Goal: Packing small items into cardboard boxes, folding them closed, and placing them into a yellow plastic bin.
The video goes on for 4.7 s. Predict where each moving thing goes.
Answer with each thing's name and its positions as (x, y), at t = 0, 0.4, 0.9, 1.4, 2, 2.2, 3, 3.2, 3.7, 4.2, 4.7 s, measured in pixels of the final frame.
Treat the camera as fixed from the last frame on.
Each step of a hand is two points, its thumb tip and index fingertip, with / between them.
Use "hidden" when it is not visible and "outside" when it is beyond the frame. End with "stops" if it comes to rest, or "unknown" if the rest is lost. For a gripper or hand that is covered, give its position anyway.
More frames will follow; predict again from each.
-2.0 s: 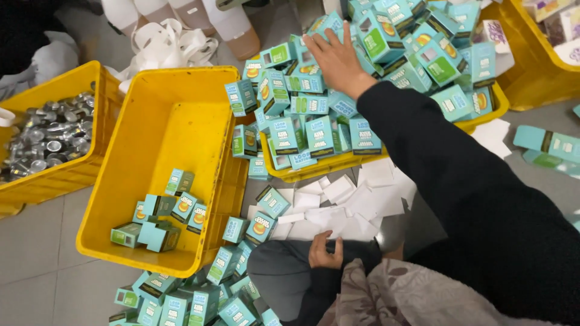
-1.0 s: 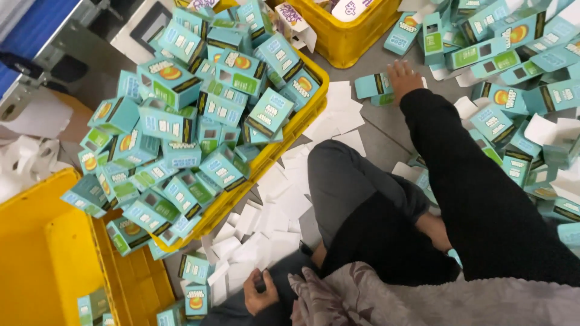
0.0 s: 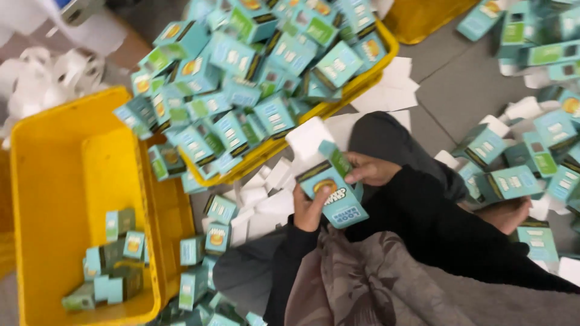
teal cardboard box: (332, 192) (281, 203) (289, 208) (290, 218) (287, 224) (288, 225) (283, 207) (284, 207) (280, 210) (276, 210) (290, 212)
left hand: (330, 189)/(313, 166) (300, 191)/(275, 177) (298, 195)/(279, 176) (297, 214)/(280, 191) (302, 216)/(273, 188) (323, 218)/(278, 192) (323, 202)/(245, 186) (326, 202)/(249, 187) (324, 203)/(241, 189) (315, 203)/(259, 180) (329, 207)/(255, 185)
right hand: (347, 183)/(330, 171) (307, 189)/(297, 157) (306, 187)/(293, 150) (315, 201)/(301, 181) (312, 205)/(306, 185) (311, 206)/(308, 190) (298, 194)/(296, 180) (301, 188)/(293, 178) (302, 188)/(292, 180) (297, 203)/(281, 184) (290, 202)/(275, 193)

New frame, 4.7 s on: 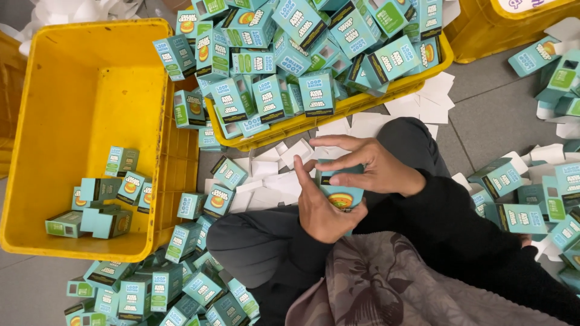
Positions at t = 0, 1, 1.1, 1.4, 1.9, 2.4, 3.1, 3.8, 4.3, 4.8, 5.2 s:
teal cardboard box: (341, 190) (342, 195) (337, 190) (330, 189) (325, 187) (340, 217) (311, 196) (306, 186) (305, 190) (310, 188) (316, 179)
white cardboard insert: hidden hidden hidden hidden hidden hidden hidden (357, 123) (366, 127) (401, 150) (401, 146)
left hand: (360, 199)/(294, 157) (361, 203)/(301, 156) (355, 200)/(292, 157) (350, 198)/(286, 157) (346, 189)/(310, 168) (311, 183)/(316, 187) (298, 176)/(309, 180) (296, 176)/(309, 175) (299, 179)/(311, 178) (303, 177)/(317, 177) (308, 167)/(322, 167)
right hand: (330, 182)/(318, 169) (337, 175)/(320, 175) (338, 180)/(315, 163) (331, 183)/(314, 172) (320, 164)/(320, 170) (325, 169)/(319, 181) (332, 156)/(333, 144) (341, 145)/(343, 128) (366, 126)/(364, 125) (399, 168)/(399, 158) (405, 154)/(415, 134)

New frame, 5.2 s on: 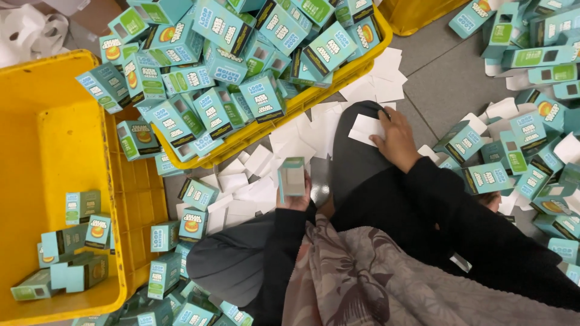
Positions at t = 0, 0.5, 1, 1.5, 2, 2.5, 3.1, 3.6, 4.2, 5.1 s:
teal cardboard box: (292, 179) (297, 158) (295, 157) (281, 164) (272, 165) (276, 165) (280, 168) (292, 182) (304, 170) (302, 174)
white cardboard insert: (366, 129) (362, 128) (304, 156) hidden hidden hidden hidden hidden hidden hidden
left hand: (281, 170)/(295, 166) (285, 156)/(299, 154) (278, 156)/(291, 156) (259, 158)/(275, 160) (252, 160)/(269, 157) (255, 158)/(274, 155) (256, 156)/(274, 159) (259, 163)/(286, 151) (309, 184)/(279, 161) (297, 178)/(261, 156)
right hand: (371, 137)/(376, 115) (366, 139)/(364, 121) (312, 156)/(296, 163) (297, 173)/(281, 168) (275, 165)/(276, 170) (279, 168)/(280, 173) (283, 174)/(294, 184) (318, 174)/(290, 151) (317, 180)/(306, 141) (304, 154)/(303, 134)

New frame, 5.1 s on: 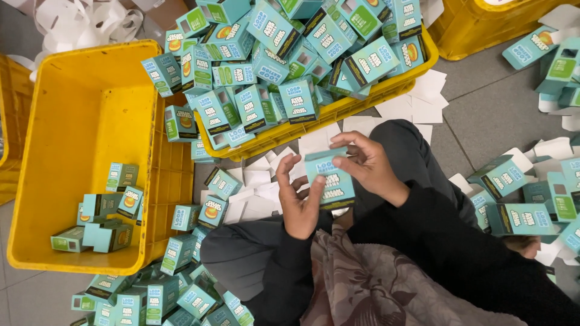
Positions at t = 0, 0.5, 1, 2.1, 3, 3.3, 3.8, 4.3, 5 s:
teal cardboard box: (329, 178) (330, 175) (329, 173) (327, 176) (321, 179) (322, 180) (322, 177) (321, 177) (307, 191)
left hand: (323, 181)/(294, 156) (354, 193)/(290, 150) (353, 192)/(288, 151) (350, 193)/(301, 146) (350, 188)/(307, 153) (351, 187)/(307, 157) (346, 190)/(303, 162) (344, 190)/(301, 165) (329, 200)/(295, 180)
right hand: (334, 161)/(336, 142) (340, 142)/(331, 146) (328, 148)/(325, 141) (340, 172)/(325, 151) (324, 168)/(309, 152) (321, 168)/(308, 159) (332, 155)/(331, 161) (328, 155)/(331, 159) (321, 176)/(312, 166)

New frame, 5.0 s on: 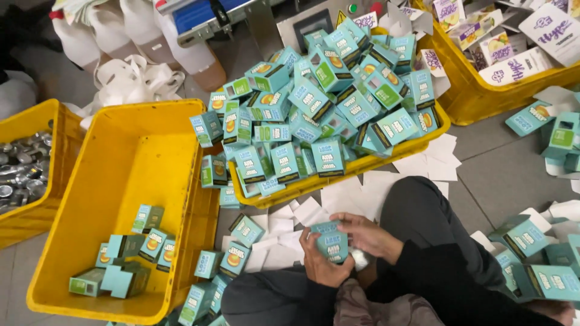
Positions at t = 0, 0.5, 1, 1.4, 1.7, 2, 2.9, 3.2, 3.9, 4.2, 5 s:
teal cardboard box: (331, 242) (282, 156) (265, 87) (281, 81) (297, 75) stops
teal cardboard box: hidden hidden hidden hidden hidden hidden (495, 201) (415, 191) (313, 248) (312, 244) (326, 209)
white cardboard insert: hidden hidden hidden hidden hidden hidden hidden hidden (340, 195) (342, 193) (351, 207)
teal cardboard box: hidden hidden hidden hidden outside outside (518, 177) stops
left hand: (349, 252)/(317, 230) (313, 247)/(266, 228) (255, 259)/(250, 253) (249, 252)/(245, 248) (254, 250)/(248, 247) (256, 250)/(249, 248) (290, 256)/(284, 249) (338, 248)/(319, 228) (330, 257)/(298, 240) (329, 253)/(298, 238) (338, 208)/(315, 204)
right hand: (340, 228)/(331, 218) (308, 181)/(300, 142) (293, 93)/(269, 80) (364, 164)/(359, 147) (542, 197)/outside (507, 213)/(562, 212) (500, 201)/(510, 196) (432, 199)/(451, 186) (353, 216)/(331, 198) (340, 202)/(342, 190) (356, 208)/(351, 197)

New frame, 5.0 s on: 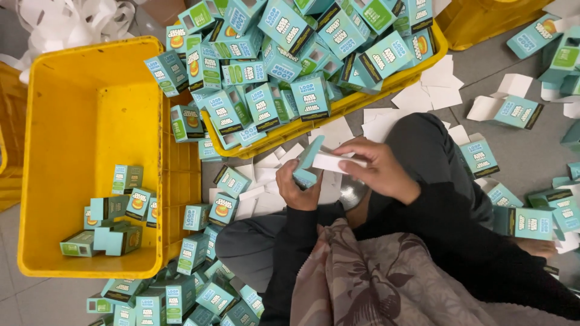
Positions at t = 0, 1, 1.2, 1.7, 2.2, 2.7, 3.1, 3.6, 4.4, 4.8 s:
teal cardboard box: (308, 165) (331, 161) (330, 162) (323, 167) (329, 180) (331, 198) (334, 205) (330, 196) (325, 184) (328, 184)
left hand: (321, 162)/(296, 161) (329, 159)/(327, 160) (336, 162)/(322, 159) (333, 162)/(314, 164) (334, 179)/(294, 156) (327, 190)/(314, 180) (328, 193)/(316, 184) (323, 189)/(295, 170) (350, 194)/(282, 165) (351, 193)/(276, 166)
right hand: (340, 163)/(335, 151) (346, 175)/(343, 172) (340, 165)/(349, 179) (332, 167)/(343, 183) (346, 172)/(343, 138) (336, 189)/(328, 169) (336, 189)/(333, 178) (337, 187)/(339, 174) (332, 182)/(328, 164) (334, 164)/(329, 158)

